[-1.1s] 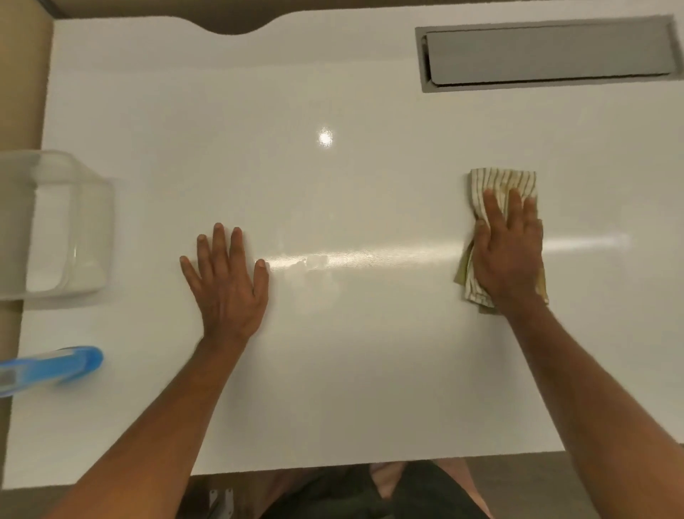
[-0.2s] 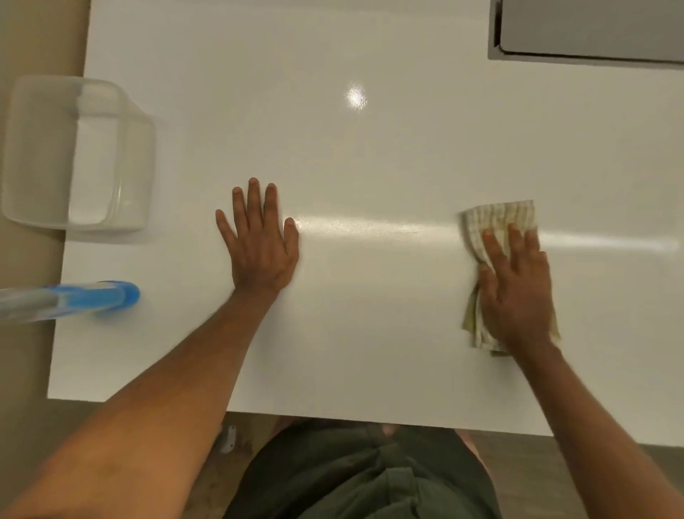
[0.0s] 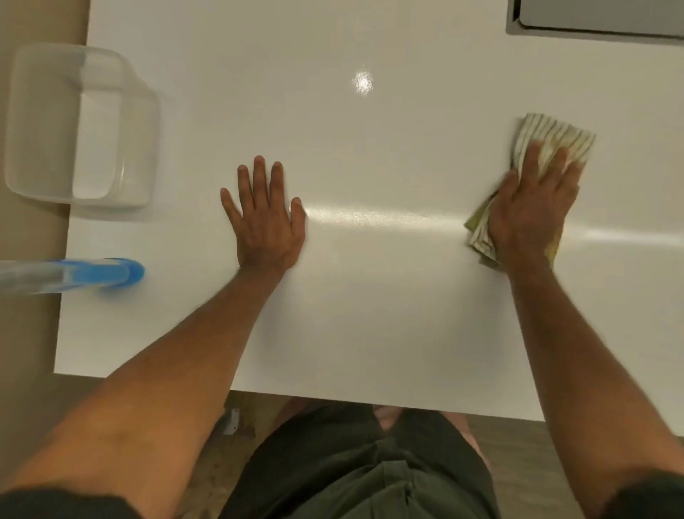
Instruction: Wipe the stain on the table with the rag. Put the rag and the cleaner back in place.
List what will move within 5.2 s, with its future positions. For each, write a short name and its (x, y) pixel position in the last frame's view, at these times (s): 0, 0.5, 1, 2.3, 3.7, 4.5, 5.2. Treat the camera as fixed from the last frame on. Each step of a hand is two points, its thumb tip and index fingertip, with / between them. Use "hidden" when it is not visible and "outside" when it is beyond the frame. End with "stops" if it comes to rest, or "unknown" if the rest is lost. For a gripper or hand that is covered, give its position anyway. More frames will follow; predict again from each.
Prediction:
striped green and white rag: (533, 190) (458, 333) (465, 185) (458, 313) (426, 286) (343, 288) (202, 207)
left hand: (288, 200)/(267, 166) (287, 199)/(268, 168) (263, 213)/(246, 185) (227, 280)/(202, 254) (427, 305)/(418, 283) (264, 318)/(291, 225) (102, 208)/(94, 185)
right hand: (499, 174)/(521, 144) (442, 341)/(440, 302) (428, 184)/(444, 148) (445, 311)/(466, 280) (510, 311)/(503, 248) (424, 250)/(391, 311) (179, 203)/(173, 143)

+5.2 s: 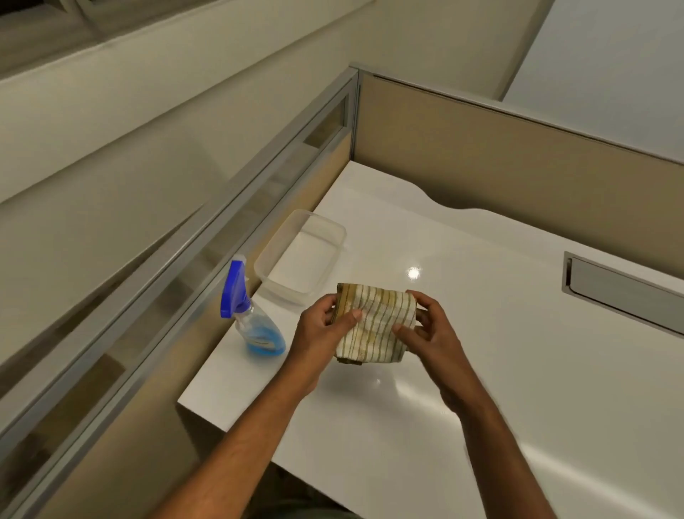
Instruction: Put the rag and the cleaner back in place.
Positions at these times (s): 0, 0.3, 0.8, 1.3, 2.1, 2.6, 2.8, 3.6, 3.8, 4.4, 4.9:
striped green and white rag: (374, 323) (347, 267) (315, 222) (315, 233) (314, 249) stops
blue cleaner spray bottle: (252, 319) (252, 319) (252, 319) (252, 319) (252, 319) (252, 319) (252, 319) (253, 319) (253, 319) (292, 244) (291, 245)
left hand: (356, 306)/(352, 293) (330, 253)/(318, 244) (305, 229)/(292, 207) (302, 247)/(300, 235) (323, 265)/(315, 246) (323, 390)/(321, 364) (299, 411)/(288, 386) (274, 375)/(246, 359) (270, 369)/(253, 366) (279, 365)/(255, 350) (284, 366)/(259, 349)
right hand: (398, 319)/(405, 290) (365, 269)/(380, 243) (329, 229)/(327, 217) (311, 250)/(311, 241) (346, 264)/(343, 253) (357, 354)/(364, 334) (339, 375)/(349, 351) (249, 339)/(269, 303) (250, 333)/(264, 305) (289, 256)/(303, 232) (289, 257)/(300, 237)

